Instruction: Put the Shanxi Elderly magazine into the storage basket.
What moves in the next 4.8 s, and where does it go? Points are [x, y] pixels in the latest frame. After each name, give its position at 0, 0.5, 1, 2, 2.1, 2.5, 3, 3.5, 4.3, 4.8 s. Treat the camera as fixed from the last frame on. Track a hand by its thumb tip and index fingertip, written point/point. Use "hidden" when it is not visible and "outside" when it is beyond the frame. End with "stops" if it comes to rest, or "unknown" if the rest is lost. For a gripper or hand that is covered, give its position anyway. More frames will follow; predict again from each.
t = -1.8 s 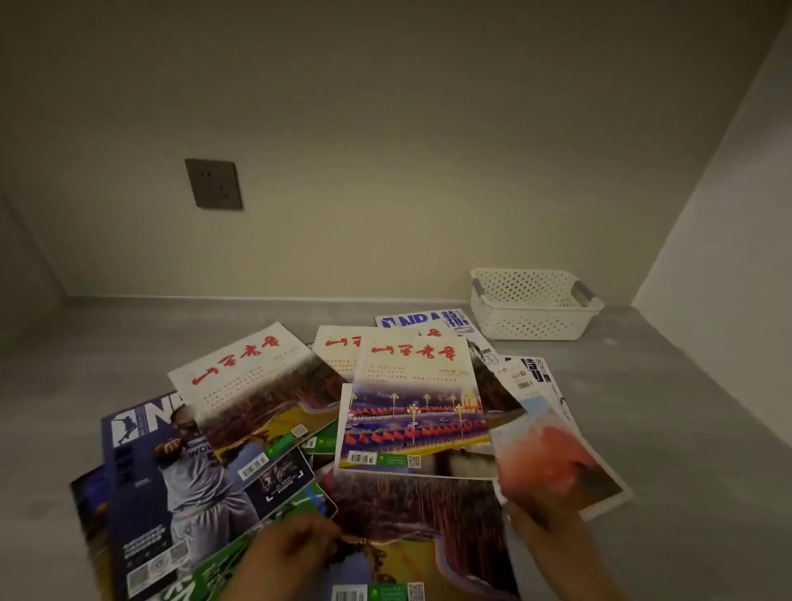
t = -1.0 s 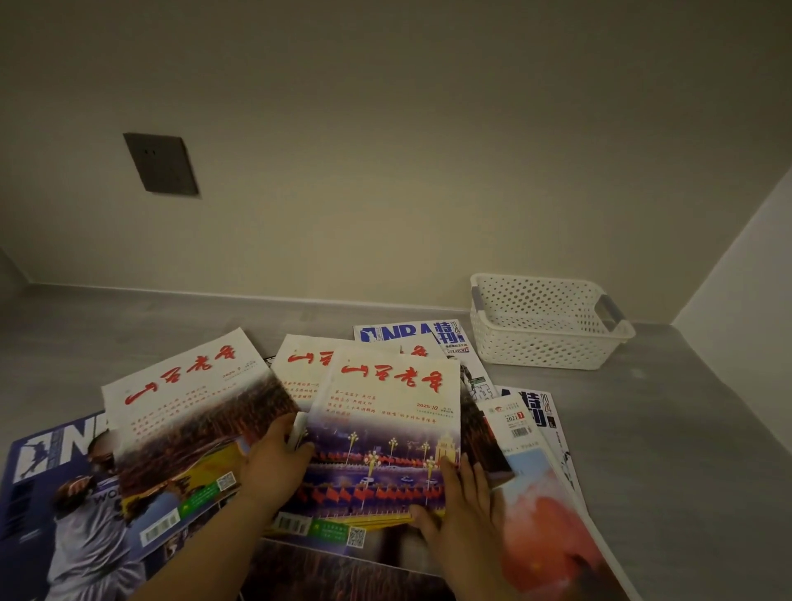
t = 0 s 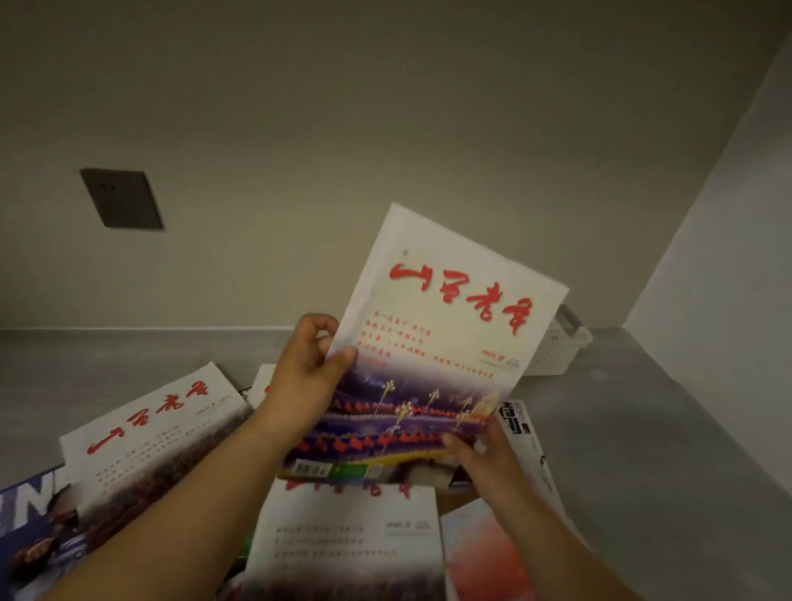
Shanxi Elderly magazine with red flags cover: [418, 359] [535, 240] [525, 260] [510, 267] stops
Shanxi Elderly magazine with autumn forest cover: [346, 558] [346, 558] [346, 558] [346, 558] [346, 558] [346, 558] [337, 583] [348, 566] [533, 270] [533, 257]
left hand: [347, 341]/[341, 337] [478, 251]/[466, 233] [478, 259]/[469, 253] [451, 272]/[433, 266] [447, 275]/[432, 268] [329, 469]/[335, 459] [268, 539]/[267, 509] [282, 508]/[296, 475] [470, 244]/[466, 226] [492, 233]/[489, 223]
right hand: [439, 435]/[452, 408] [577, 271]/[567, 269] [558, 292]/[552, 292] [559, 286]/[559, 279] [572, 287]/[569, 279] [501, 406]/[491, 400] [381, 577]/[395, 493] [404, 562]/[439, 486] [579, 344]/[571, 339] [564, 290]/[560, 288]

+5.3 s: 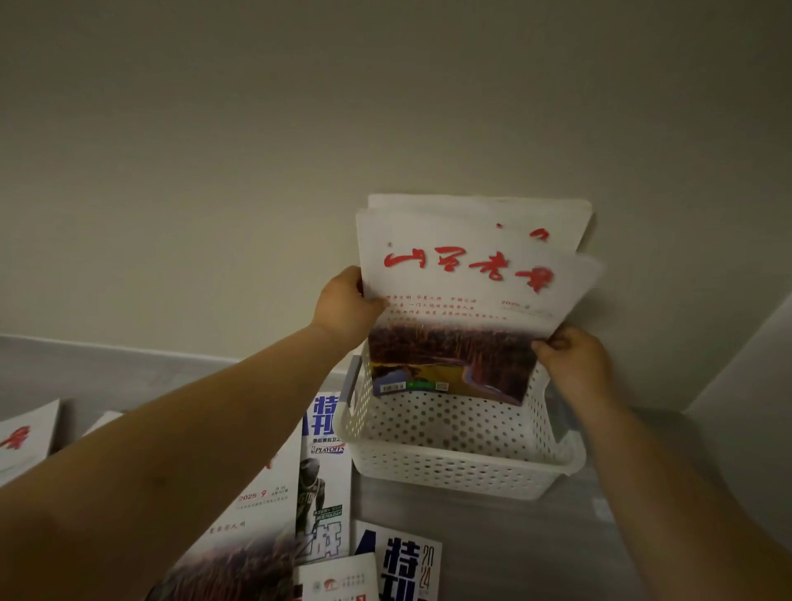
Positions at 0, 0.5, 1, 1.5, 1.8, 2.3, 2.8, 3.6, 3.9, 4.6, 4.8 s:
Shanxi Elderly magazine with green pond cover: [105, 421] [105, 421] [105, 421] [105, 421] [105, 421] outside outside [411, 300] [468, 270] [469, 323] [457, 314]
left hand: [384, 295]/[376, 278] [377, 278]/[369, 273] [371, 295]/[342, 276] outside/[160, 559] outside outside outside [243, 276]/[237, 198] [352, 249]/[358, 220] [384, 294]/[388, 281] [373, 296]/[374, 287]
right hand: [535, 339]/[535, 339] [538, 326]/[542, 323] [563, 345]/[566, 323] outside/[328, 572] outside outside outside [545, 362]/[523, 336] [571, 321]/[559, 298] [551, 354]/[546, 340] [548, 349]/[542, 332]

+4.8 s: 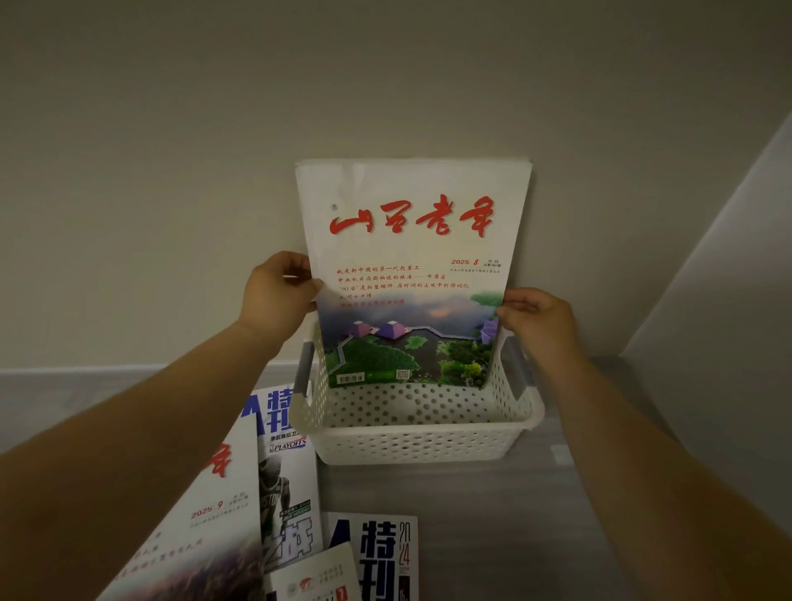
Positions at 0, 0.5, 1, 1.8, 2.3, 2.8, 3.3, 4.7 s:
Shanxi Elderly magazine with autumn forest cover: [198, 551] [198, 551] outside outside [220, 433] [418, 246] [426, 296] [384, 294]
left hand: [318, 275]/[318, 266] [281, 311]/[291, 299] outside outside/[3, 576] outside/[34, 354] [272, 206]/[284, 168] [329, 251]/[332, 222] [196, 551]/[216, 485]
right hand: [500, 311]/[493, 295] [512, 326]/[507, 306] outside/[305, 600] outside [339, 553]/[315, 535] [498, 345]/[492, 327] [487, 342]/[499, 333] [369, 555]/[390, 477]

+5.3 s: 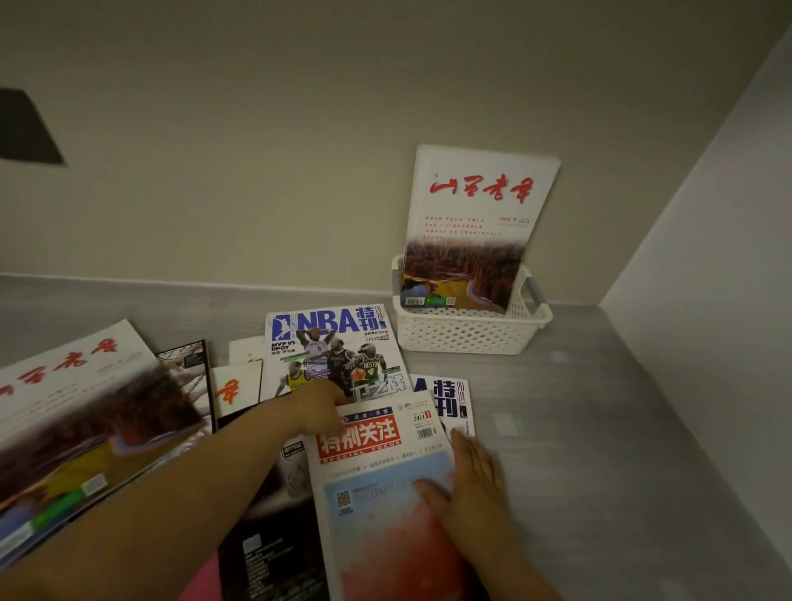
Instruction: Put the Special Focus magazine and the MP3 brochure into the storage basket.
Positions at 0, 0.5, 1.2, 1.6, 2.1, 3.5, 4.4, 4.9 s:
Special Focus magazine: [390, 508] [466, 369] [497, 216] [480, 241] [469, 238] [455, 252] stops
black MP3 brochure: [275, 520] [275, 520] [275, 520] [275, 520] [275, 520] [305, 523] [440, 304] [486, 225]
left hand: [345, 427]/[350, 410] [393, 279]/[399, 265] [441, 167]/[440, 159] [434, 203]/[421, 184] [407, 228]/[401, 229] [258, 514]/[258, 433] [355, 298]/[360, 284] [420, 225]/[425, 223]
right hand: [415, 473]/[452, 422] [510, 368]/[504, 358] [522, 248]/[519, 238] [506, 268]/[505, 260] [496, 249]/[503, 245] [369, 426]/[368, 454] [485, 338]/[477, 320] [524, 244]/[519, 234]

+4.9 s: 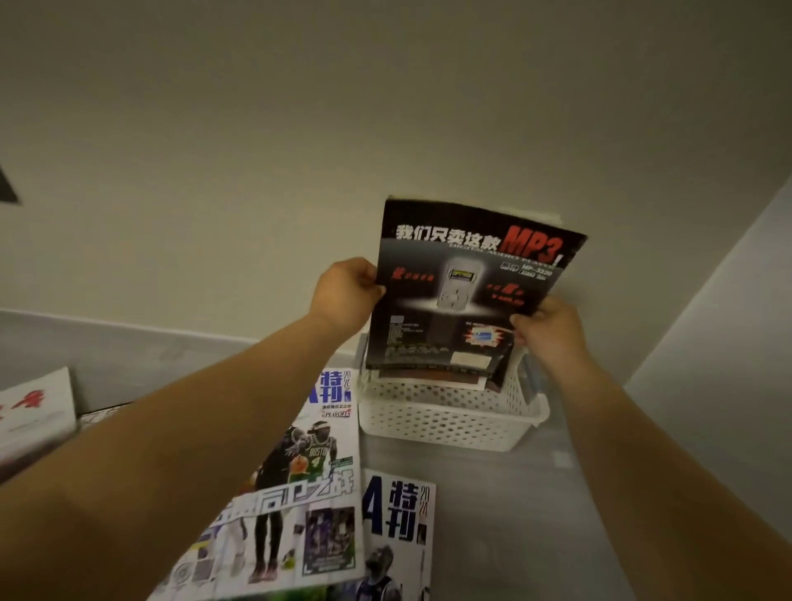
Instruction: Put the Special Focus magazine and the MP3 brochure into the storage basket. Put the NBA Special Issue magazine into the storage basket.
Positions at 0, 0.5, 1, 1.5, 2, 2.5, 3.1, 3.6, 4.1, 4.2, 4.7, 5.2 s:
black MP3 brochure: [458, 295] [448, 313] [442, 311] [444, 309] [444, 312] [444, 312] [444, 312] [444, 312] [444, 312] [444, 312] hidden hidden
white NBA Special Issue magazine: [285, 483] [285, 483] [285, 483] [285, 483] [285, 483] [276, 463] [259, 462] [295, 386] [440, 224] [459, 241] [449, 304] [455, 304]
left hand: [378, 289]/[380, 290] [383, 300]/[365, 270] [399, 285]/[392, 270] [376, 268]/[389, 276] [211, 429]/[222, 418] outside/[138, 539] [118, 555]/[131, 514] [176, 399]/[182, 386] [349, 246]/[346, 228] [369, 260]/[368, 246] [376, 306]/[373, 299] [405, 297]/[394, 268]
right hand: [512, 318]/[507, 304] [497, 330]/[509, 311] [485, 332]/[498, 306] [501, 324]/[498, 295] [423, 434]/[428, 396] [322, 516]/[331, 498] [310, 499]/[308, 487] [397, 456]/[394, 442] [514, 288]/[510, 273] [521, 305]/[518, 292] [504, 339]/[504, 327] [499, 317]/[518, 291]

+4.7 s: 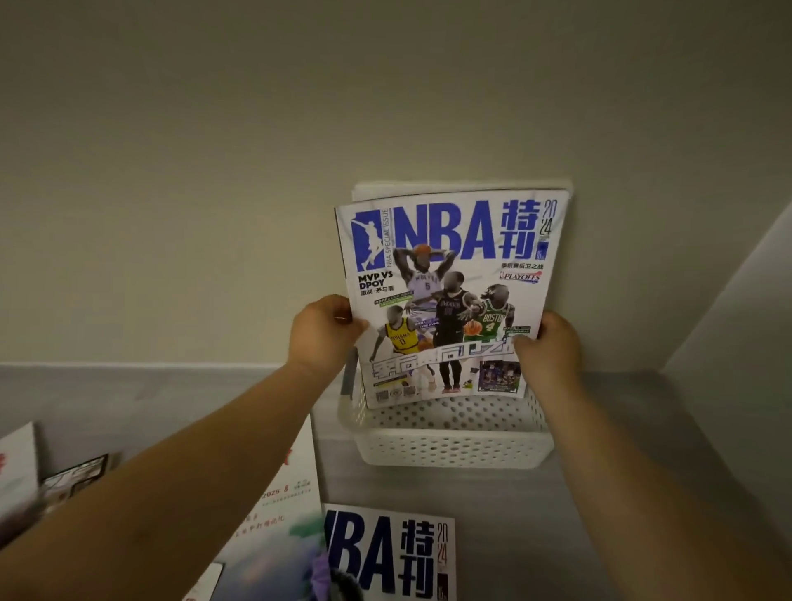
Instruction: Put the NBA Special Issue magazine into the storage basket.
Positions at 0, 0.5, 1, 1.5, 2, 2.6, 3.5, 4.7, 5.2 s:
Shanxi Elderly magazine with green pond cover: [272, 533] [272, 533] [272, 533] [272, 533] [311, 512] [323, 508] outside [413, 541] [418, 411]
left hand: [360, 316]/[357, 307] [393, 300]/[376, 268] [386, 314]/[366, 287] [275, 551]/[278, 507] outside outside outside outside [149, 532]/[141, 534]
right hand: [518, 335]/[516, 320] [509, 311]/[528, 277] [505, 330]/[525, 296] [475, 525]/[491, 463] outside outside outside outside [480, 578]/[483, 472]

